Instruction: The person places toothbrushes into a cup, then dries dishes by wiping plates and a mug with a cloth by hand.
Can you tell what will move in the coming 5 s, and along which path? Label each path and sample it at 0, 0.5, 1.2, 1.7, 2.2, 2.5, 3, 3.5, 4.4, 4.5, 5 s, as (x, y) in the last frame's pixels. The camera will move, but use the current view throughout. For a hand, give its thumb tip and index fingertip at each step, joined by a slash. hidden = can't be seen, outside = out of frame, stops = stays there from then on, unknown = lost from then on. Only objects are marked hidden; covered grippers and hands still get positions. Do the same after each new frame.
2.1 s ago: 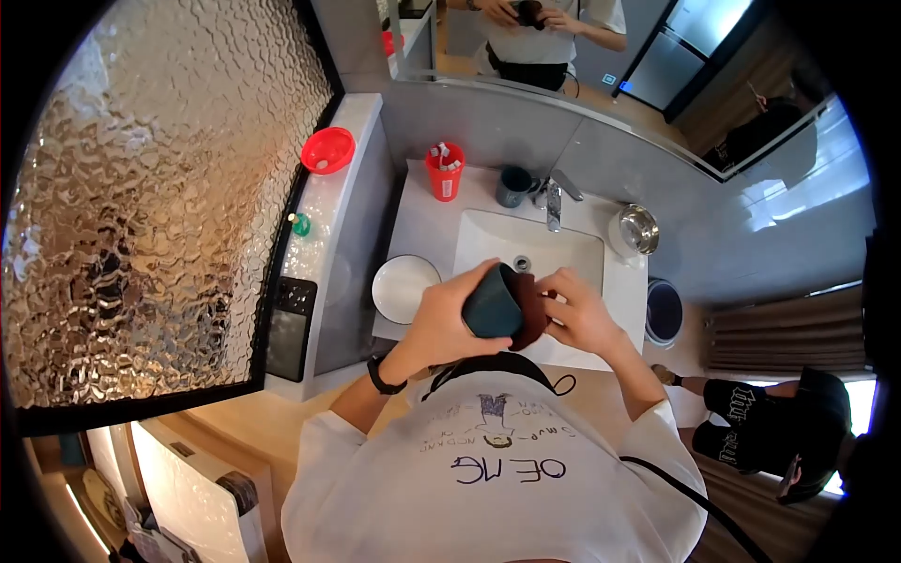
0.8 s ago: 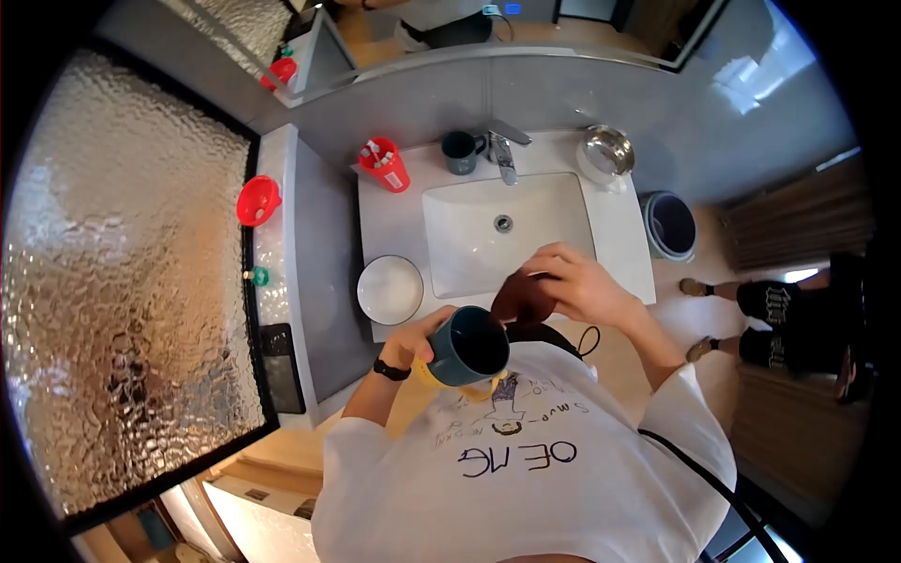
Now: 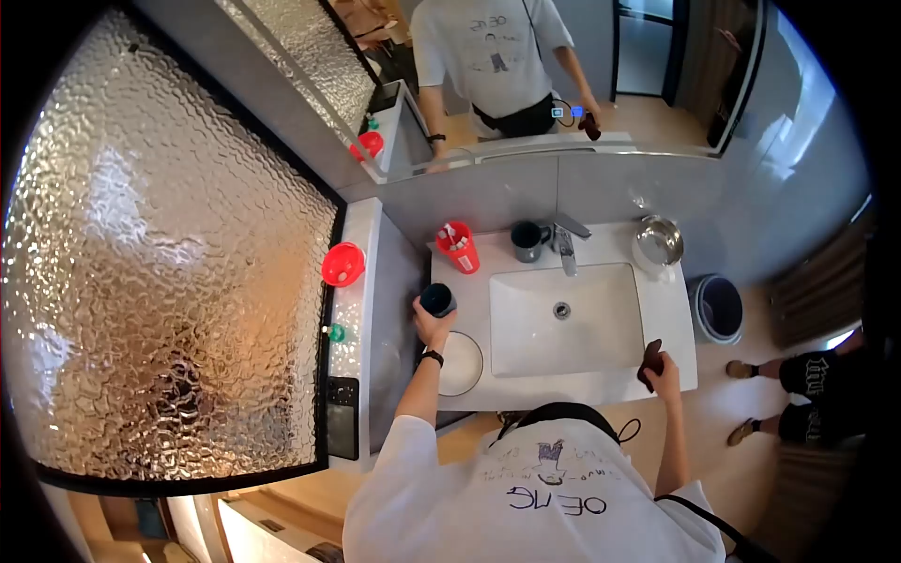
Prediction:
tall red plastic cup: (458, 249) (458, 249) (467, 249) (550, 327) (584, 347) (625, 328) (529, 288) (459, 263) stops
bunch of toothbrushes: (452, 238) (452, 238) (446, 238) (473, 277) (501, 320) (518, 346) (446, 392) (447, 456) (531, 346) (573, 309) (608, 278)
left hand: (456, 312)/(421, 296) (477, 282)/(448, 258) (466, 247)/(443, 226) (491, 319)/(514, 313) (540, 331)/(550, 333) (502, 333)/(507, 336) (439, 382)/(446, 382) (423, 434)/(431, 441) (500, 332)/(488, 320) (488, 333)/(473, 319) (486, 397)/(482, 396)
right hand: (645, 371)/(653, 357) (656, 371)/(672, 355) (631, 389)/(645, 371) (566, 332)/(579, 297) (586, 357)/(606, 315) (675, 333)/(664, 307) (524, 323)/(526, 303) (454, 289)/(468, 261) (520, 367)/(528, 361) (547, 313)/(554, 309) (587, 278)/(592, 278)

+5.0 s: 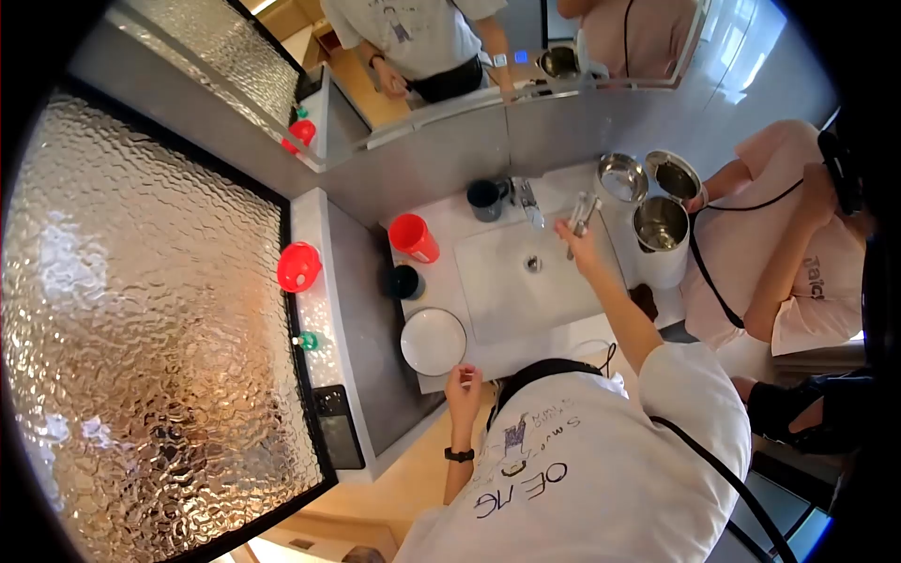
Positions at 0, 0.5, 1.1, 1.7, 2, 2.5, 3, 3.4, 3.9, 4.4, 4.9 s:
bunch of toothbrushes: (579, 224) (540, 253) (533, 247) (539, 248) (542, 261) (549, 291) (535, 308) (537, 314) (505, 318) (532, 321) (533, 356)
left hand: (477, 371)/(473, 370) (510, 376)/(505, 377) (513, 388)/(509, 387) (532, 345)/(527, 337) (554, 212)/(550, 181) (526, 273)/(515, 254) (498, 403)/(498, 400) (493, 404)/(494, 402) (527, 315)/(520, 304) (554, 305)/(541, 302) (571, 340)/(555, 351)
right hand: (557, 228)/(561, 227) (541, 267)/(546, 255) (525, 261)/(525, 251) (526, 260)/(527, 252) (527, 264)/(531, 260) (538, 300)/(540, 302) (531, 319)/(537, 312) (529, 308)/(531, 314) (506, 358)/(501, 325) (560, 371)/(537, 309) (569, 321)/(533, 315)

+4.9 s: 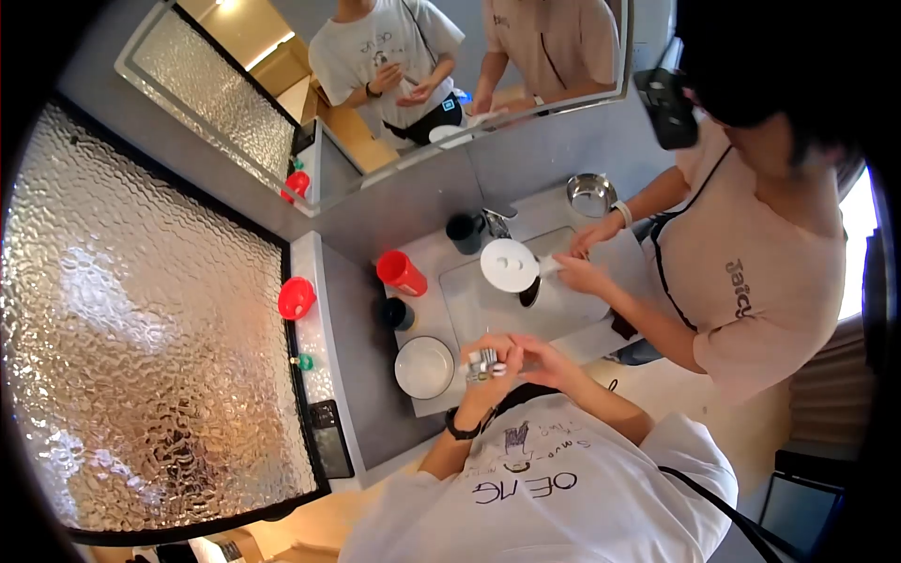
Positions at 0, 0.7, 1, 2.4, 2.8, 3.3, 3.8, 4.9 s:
bunch of toothbrushes: (489, 366) (493, 342) (521, 335) (536, 350) (535, 345) (536, 348) (523, 361) (367, 264)
left hand: (516, 347)/(502, 358) (505, 359)/(489, 335) (484, 388)/(486, 383) (472, 376)/(473, 376) (481, 375)/(479, 374) (489, 379)/(481, 371) (506, 359)/(516, 344) (345, 263)/(345, 263)
right hand: (522, 334)/(494, 333) (502, 384)/(502, 375) (526, 371)/(533, 368) (548, 375)/(557, 373) (552, 370)/(557, 361) (556, 366)/(560, 356) (546, 388)/(545, 371) (613, 380)/(608, 380)

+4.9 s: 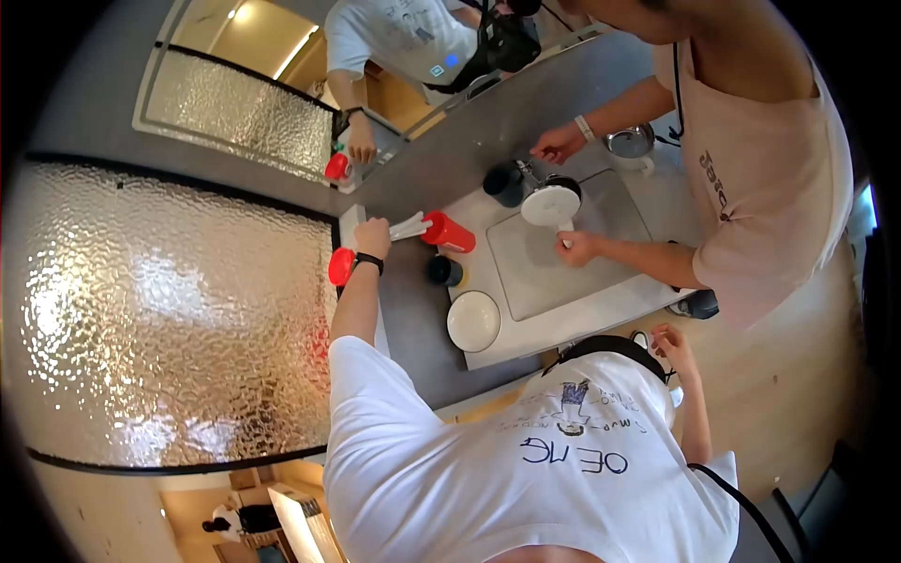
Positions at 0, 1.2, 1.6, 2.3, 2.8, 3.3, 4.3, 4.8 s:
brown cloth: (656, 268) (656, 268) (656, 268) (518, 284) (497, 248) (439, 259) (459, 310) (468, 317)
bunch of toothbrushes: (403, 228) hidden (431, 228) stops
left hand: (382, 230)/(382, 230) (438, 217)/(423, 211) (539, 350)/(531, 338) (521, 392)/(519, 391) (501, 402)/(498, 401) (489, 385)/(488, 384) (462, 313)/(464, 296) (474, 316)/(481, 305)
right hand: (656, 334)/(652, 335) (660, 343)/(668, 328) (664, 278)/(671, 251) (523, 289)/(526, 283) (504, 244)/(511, 248) (457, 236)/(465, 248) (494, 307)/(488, 301) (494, 305)/(485, 289)

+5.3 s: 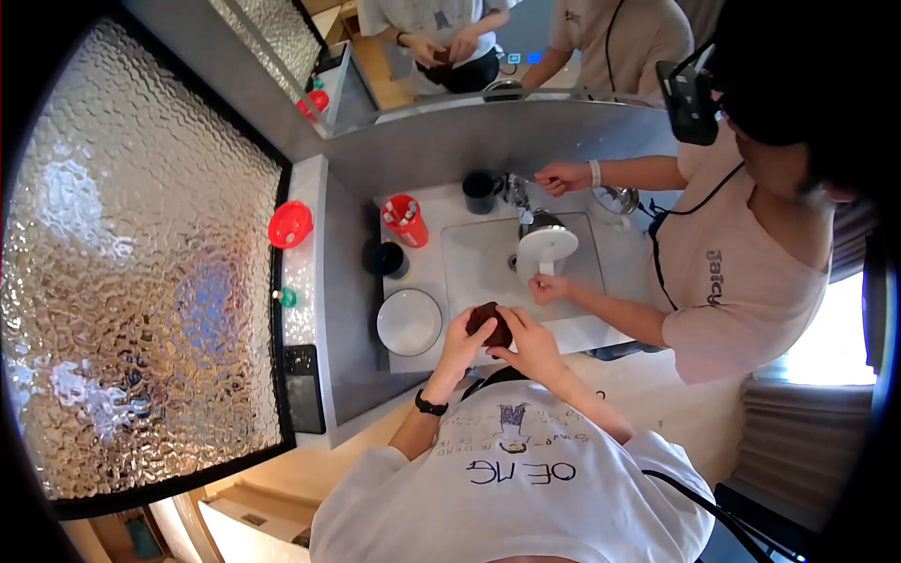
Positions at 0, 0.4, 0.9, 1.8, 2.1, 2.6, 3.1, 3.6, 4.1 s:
brown cloth: (489, 325) (508, 315) (491, 299) (510, 303) (513, 305) (521, 314) (537, 322) (551, 333) (574, 325)
left hand: (493, 322)/(492, 307) (523, 332)/(511, 292) (498, 312)/(488, 288) (474, 309)/(486, 293) (512, 318)/(498, 289) (503, 317)/(514, 287) (536, 334)/(541, 289) (548, 348)/(558, 288) (536, 343)/(537, 338)
right hand: (494, 348)/(500, 310) (521, 328)/(521, 305) (510, 296)/(502, 281) (546, 288)/(533, 272) (548, 287)/(532, 278) (571, 301)/(564, 282) (558, 322)/(559, 314) (558, 335)/(553, 328) (603, 330)/(606, 321)

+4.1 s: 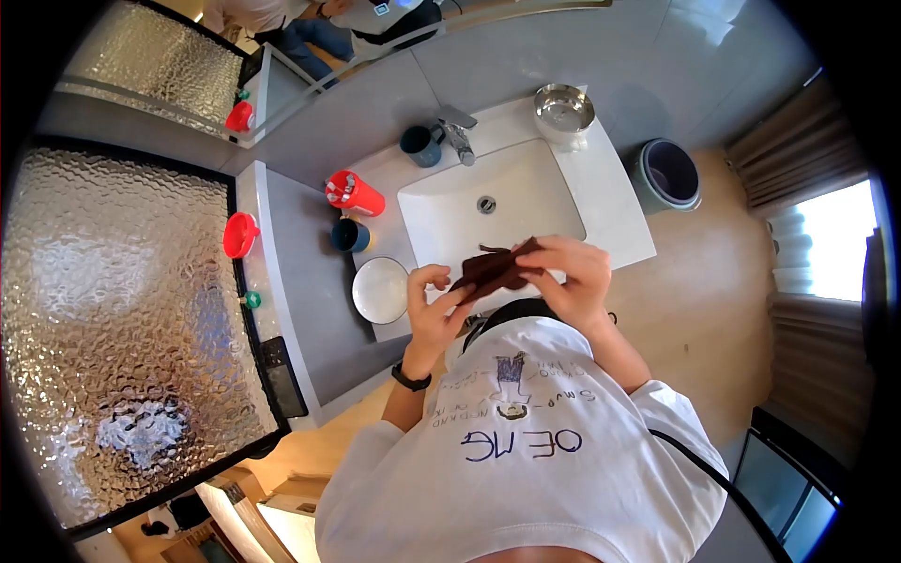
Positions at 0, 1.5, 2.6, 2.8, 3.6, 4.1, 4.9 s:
brown cloth: (496, 270) (502, 232) (258, 344) (284, 340) (519, 256) (631, 192) (460, 335)
dark teal mug with handle: (421, 145) (392, 178) (295, 328) (231, 341) (521, 303) (563, 217) (438, 339)
left hand: (470, 295)/(465, 290) (381, 187)/(365, 162) (285, 386)/(299, 300) (216, 387)/(204, 337) (449, 308)/(484, 215) (606, 246)/(541, 183) (457, 365)/(396, 328)
right hand: (525, 272)/(521, 261) (527, 240)/(514, 215) (293, 454)/(239, 370) (299, 434)/(257, 386) (565, 321)/(544, 262) (584, 243)/(622, 218) (433, 347)/(469, 336)

